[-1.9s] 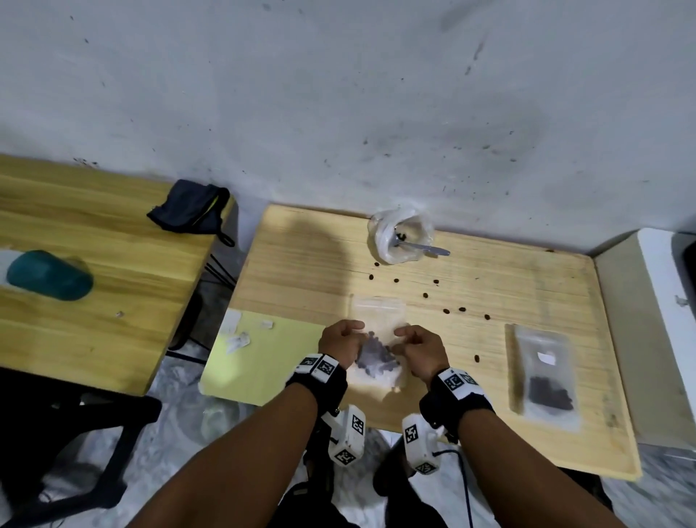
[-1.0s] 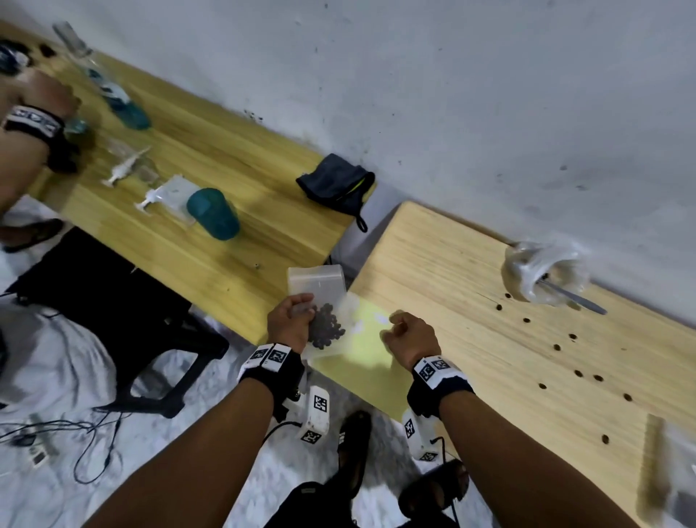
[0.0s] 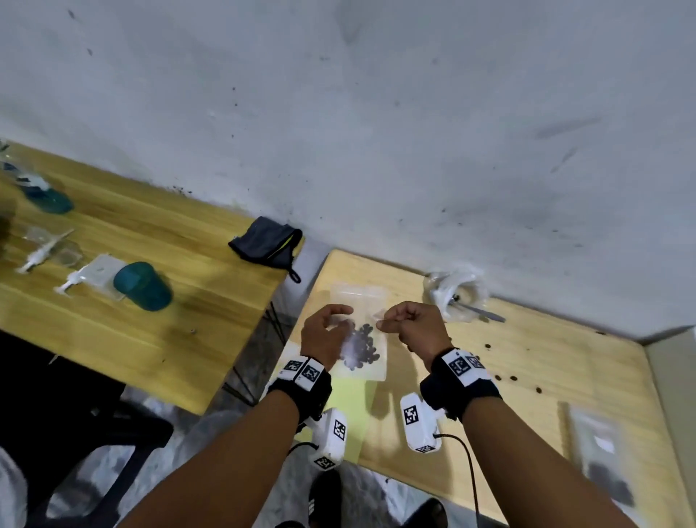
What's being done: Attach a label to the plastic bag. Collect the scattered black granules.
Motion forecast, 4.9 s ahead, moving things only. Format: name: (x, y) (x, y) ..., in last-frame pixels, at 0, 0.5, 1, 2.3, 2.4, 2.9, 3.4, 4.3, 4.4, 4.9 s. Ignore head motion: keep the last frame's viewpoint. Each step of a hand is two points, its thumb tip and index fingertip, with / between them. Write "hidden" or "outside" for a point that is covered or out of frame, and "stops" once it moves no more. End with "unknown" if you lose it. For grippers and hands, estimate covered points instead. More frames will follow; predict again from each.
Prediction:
clear zip bag of black granules: (359, 333) (430, 326) (442, 339) (590, 459) (589, 458) (607, 458) stops
small white label: (377, 322) (433, 310) (450, 323) (608, 443) (610, 444) hidden hidden hidden hidden hidden
crumpled translucent plastic bag: (456, 293) (456, 293) (456, 293) (456, 293) (456, 293) (463, 293) (465, 299) (466, 303) (465, 302) (454, 300)
metal spoon: (478, 311) (478, 311) (478, 311) (478, 311) (478, 311) (482, 310) (468, 313) (518, 324) stops
left hand: (350, 325)/(351, 315) (425, 322)/(435, 300) (446, 317)/(447, 309) (591, 447)/(587, 429) (575, 428)/(578, 415) (469, 306)/(470, 293) (467, 318)/(469, 292) (462, 301)/(464, 301) (462, 299)/(462, 300) (451, 298)/(453, 296)
right hand: (379, 326)/(388, 321) (445, 310)/(449, 306) (460, 320)/(482, 321) (623, 468)/(638, 463) (627, 455)/(639, 446) (515, 332)/(517, 323) (492, 315)/(481, 310) (548, 346)/(540, 340) (547, 348)/(539, 342) (543, 346)/(534, 349)

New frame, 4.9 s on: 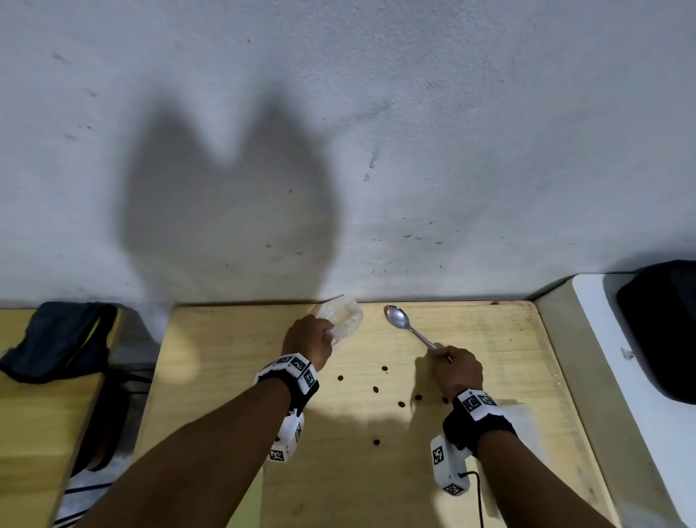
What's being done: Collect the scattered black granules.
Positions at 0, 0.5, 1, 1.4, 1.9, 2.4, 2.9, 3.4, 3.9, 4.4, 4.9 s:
crumpled translucent plastic bag: (340, 318) (337, 338) (329, 361) (313, 359) (304, 352) (276, 346) (257, 352) (272, 355) (288, 357) (300, 365) (302, 367)
loose black granules: (391, 396) (391, 396) (391, 396) (391, 396) (385, 403) (351, 396) (306, 369) (353, 402) (359, 415) stops
left hand: (328, 331)/(332, 323) (328, 353)/(330, 345) (328, 383)/(330, 365) (310, 383)/(312, 364) (303, 371)/(303, 353) (273, 364)/(272, 347) (249, 373)/(250, 355) (265, 377)/(265, 359) (283, 380)/(282, 363) (297, 387)/(297, 369) (296, 390)/(298, 373)
right hand: (438, 352)/(430, 356) (447, 396)/(443, 377) (428, 398)/(425, 392) (436, 406)/(437, 389) (403, 395)/(395, 376) (361, 403)/(352, 396) (308, 384)/(303, 367) (350, 386)/(344, 379) (366, 414)/(356, 406) (373, 435)/(366, 422) (367, 439)/(355, 411)

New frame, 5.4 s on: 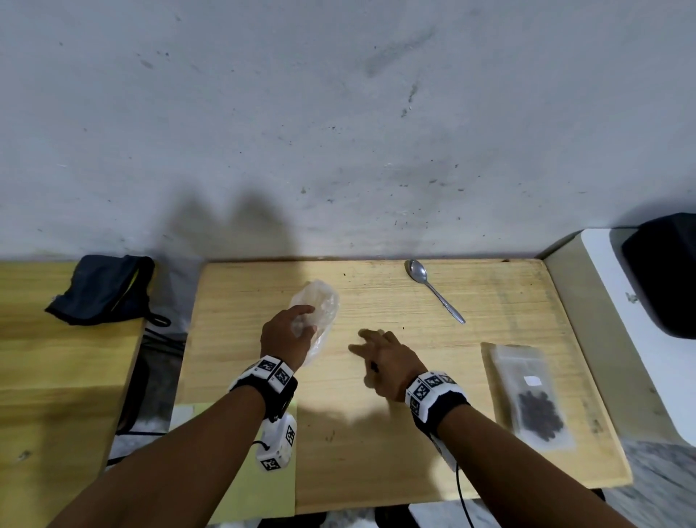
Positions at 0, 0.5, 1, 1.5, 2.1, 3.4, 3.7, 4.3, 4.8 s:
crumpled translucent plastic bag: (315, 314) (325, 310) (326, 316) (349, 318) (380, 327) (330, 324) (332, 323) (341, 327) (357, 330)
left hand: (313, 328)/(314, 313) (322, 325)/(324, 311) (325, 331)/(325, 316) (347, 332)/(348, 318) (377, 341)/(379, 328) (328, 337)/(329, 324) (331, 335)/(332, 322) (338, 340)/(340, 326) (353, 344)/(356, 331)
right hand: (373, 373)/(352, 343) (384, 368)/(375, 364) (381, 358)/(385, 359) (452, 377)/(458, 385) (461, 396)/(464, 397) (395, 368)/(394, 367) (394, 363)/(401, 363) (416, 356)/(414, 368) (408, 381)/(416, 377)

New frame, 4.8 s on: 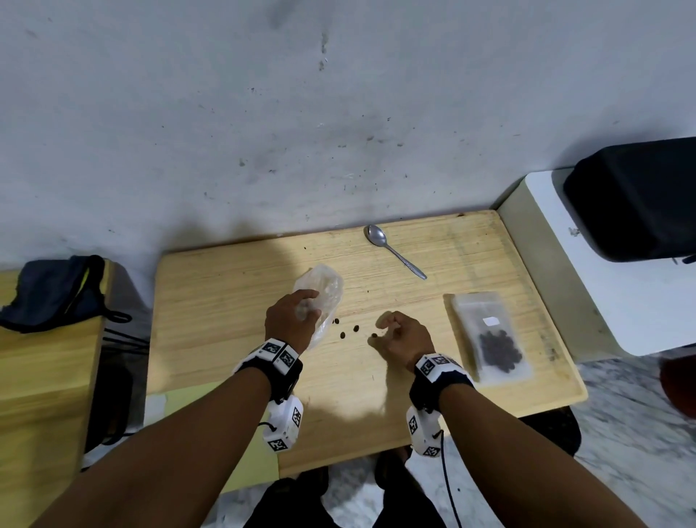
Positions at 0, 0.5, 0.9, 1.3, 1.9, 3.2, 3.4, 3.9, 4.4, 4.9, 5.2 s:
crumpled translucent plastic bag: (320, 297) (313, 298) (301, 298) (295, 295) (298, 295) (289, 301) (286, 299) (287, 298) (287, 296) (288, 292) (289, 289)
loose black granules: (353, 330) (343, 327) (349, 328) (376, 325) (368, 328) (351, 330) (348, 331) (348, 331) (362, 325) (353, 325) (348, 325)
left hand: (317, 311)/(318, 298) (311, 310)/(312, 298) (301, 309)/(302, 297) (293, 307)/(293, 294) (297, 307)/(298, 294) (287, 312)/(287, 300) (283, 312)/(285, 300) (284, 310)/(284, 297) (284, 308)/(285, 296) (284, 302)/(285, 290) (286, 299)/(285, 288)
right hand: (376, 338)/(382, 334) (382, 321)/(378, 335) (371, 329)/(373, 337) (362, 328)/(380, 333) (353, 333)/(356, 321) (335, 339)/(343, 334) (344, 334)/(343, 337) (339, 332)/(347, 335) (364, 323)/(357, 324) (329, 328)/(335, 317) (335, 321)/(338, 322)

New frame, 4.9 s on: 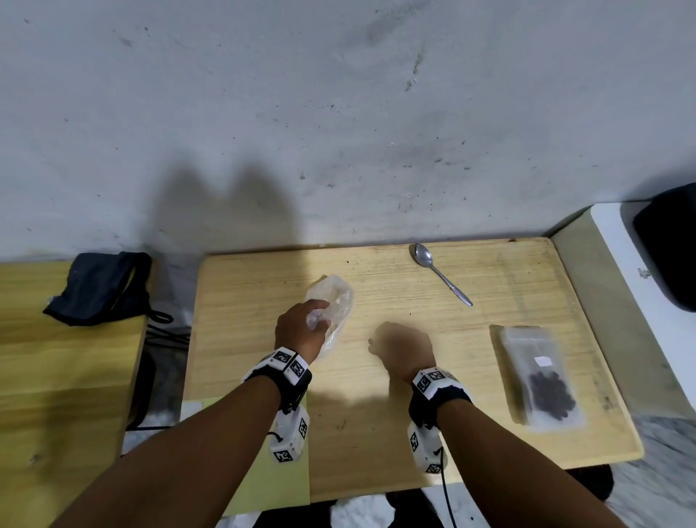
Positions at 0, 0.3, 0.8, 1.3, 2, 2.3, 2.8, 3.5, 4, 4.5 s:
crumpled translucent plastic bag: (331, 308) (332, 306) (335, 311) (332, 314) (322, 315) (324, 315) (320, 317) (333, 312) (469, 339) outside
loose black granules: (395, 350) (389, 349) (379, 347) (411, 361) (381, 344) (373, 344) (369, 344) (400, 350) hidden hidden
left hand: (326, 319)/(327, 306) (328, 316)/(327, 304) (331, 323)/(332, 309) (328, 327)/(330, 313) (318, 329)/(320, 315) (320, 328)/(323, 314) (317, 330)/(319, 316) (328, 325)/(330, 310) (453, 355)/(465, 342) outside
right hand: (370, 349)/(376, 339) (376, 343)/(379, 344) (378, 342)/(383, 345) (399, 346)/(406, 353) (363, 344)/(374, 341) (368, 346)/(371, 349) (368, 340)/(371, 346) (392, 335)/(392, 347) (503, 370)/(527, 401) outside

